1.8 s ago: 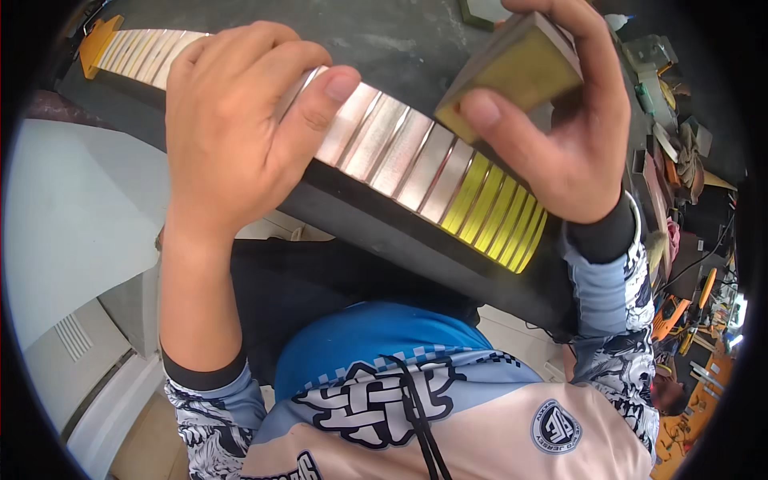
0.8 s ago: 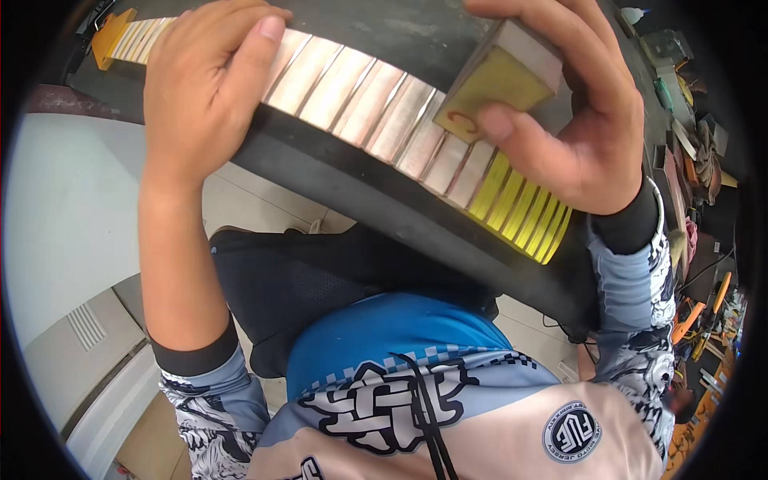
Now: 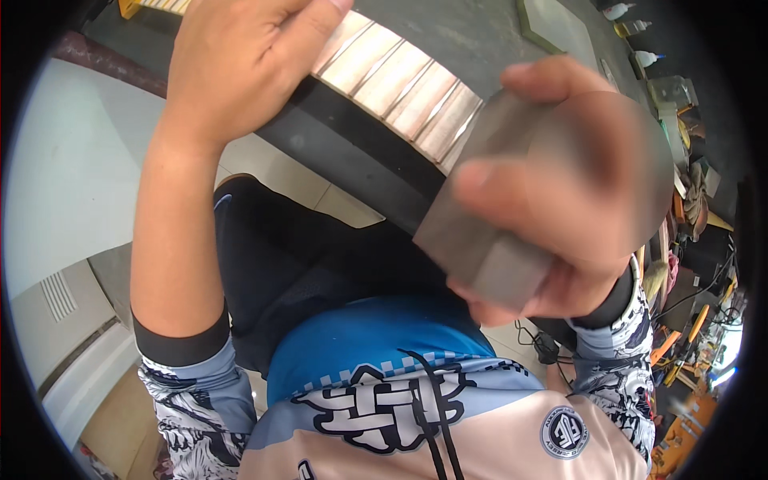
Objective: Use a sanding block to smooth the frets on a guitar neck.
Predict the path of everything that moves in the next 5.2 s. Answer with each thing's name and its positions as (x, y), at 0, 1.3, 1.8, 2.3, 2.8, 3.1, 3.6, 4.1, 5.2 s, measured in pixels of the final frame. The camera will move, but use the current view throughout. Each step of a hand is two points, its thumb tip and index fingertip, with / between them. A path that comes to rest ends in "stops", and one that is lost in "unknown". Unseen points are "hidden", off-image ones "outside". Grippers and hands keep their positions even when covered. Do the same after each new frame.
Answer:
grey and yellow sanding block: (494, 198) (579, 90) (559, 135) (577, 84) (511, 183) (567, 121) (607, 95) (597, 133) (569, 131)
left hand: (336, 2)/(328, 6) outside outside outside outside outside outside outside (261, 59)/(262, 54)
right hand: (469, 247)/(489, 125) (538, 101)/(576, 28) (527, 172)/(556, 56) (583, 62)/(589, 14) (515, 123)/(534, 54) (532, 143)/(553, 49) (643, 101)/(610, 26) (569, 200)/(593, 101) (543, 185)/(571, 67)

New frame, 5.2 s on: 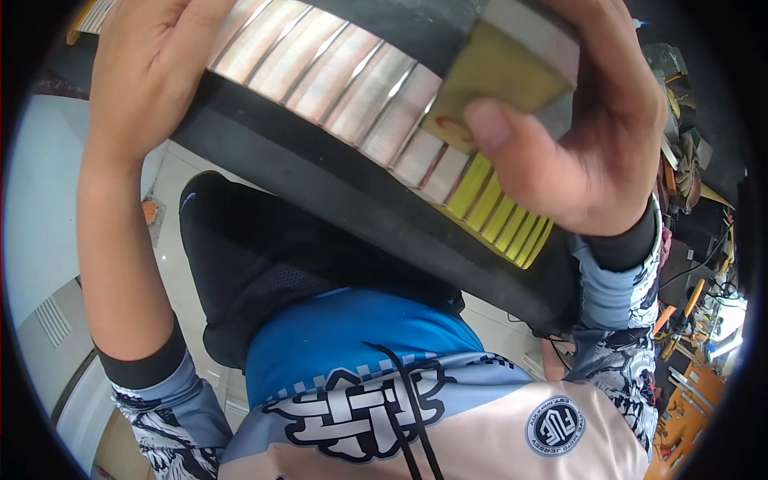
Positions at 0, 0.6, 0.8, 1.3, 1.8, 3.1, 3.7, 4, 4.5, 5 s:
grey and yellow sanding block: (504, 72) (450, 64) (466, 49) (361, 119) (392, 132) (385, 105) (387, 131) (525, 17) (456, 113) (412, 125)
left hand: (163, 69)/(173, 61) outside outside outside outside outside outside outside outside outside
right hand: (469, 155)/outside (484, 134)/(510, 2) (504, 113)/outside (421, 192)/(438, 8) (396, 153)/outside (436, 88)/outside (406, 81)/outside (551, 4)/outside (452, 85)/outside (447, 35)/outside

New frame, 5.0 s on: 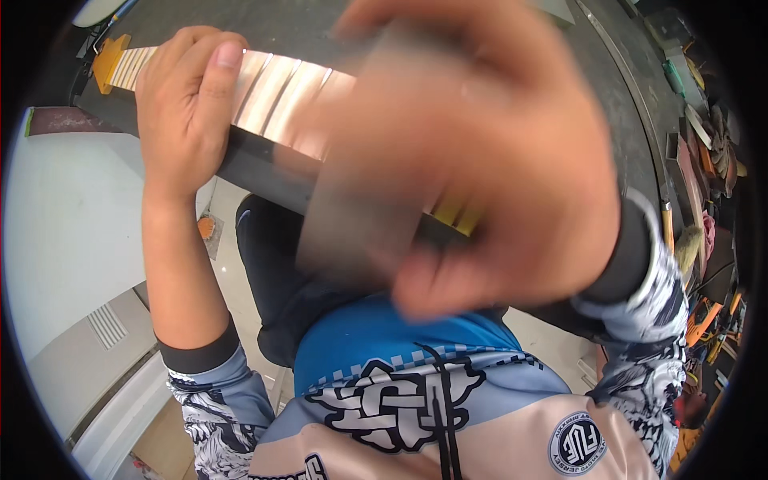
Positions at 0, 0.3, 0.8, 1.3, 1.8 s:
grey and yellow sanding block: (384, 162) (453, 59) (435, 67) (415, 138) (517, 106)
right hand: (402, 75)/outside (438, 66)/outside (448, 35)/outside (456, 64)/outside (479, 156)/outside

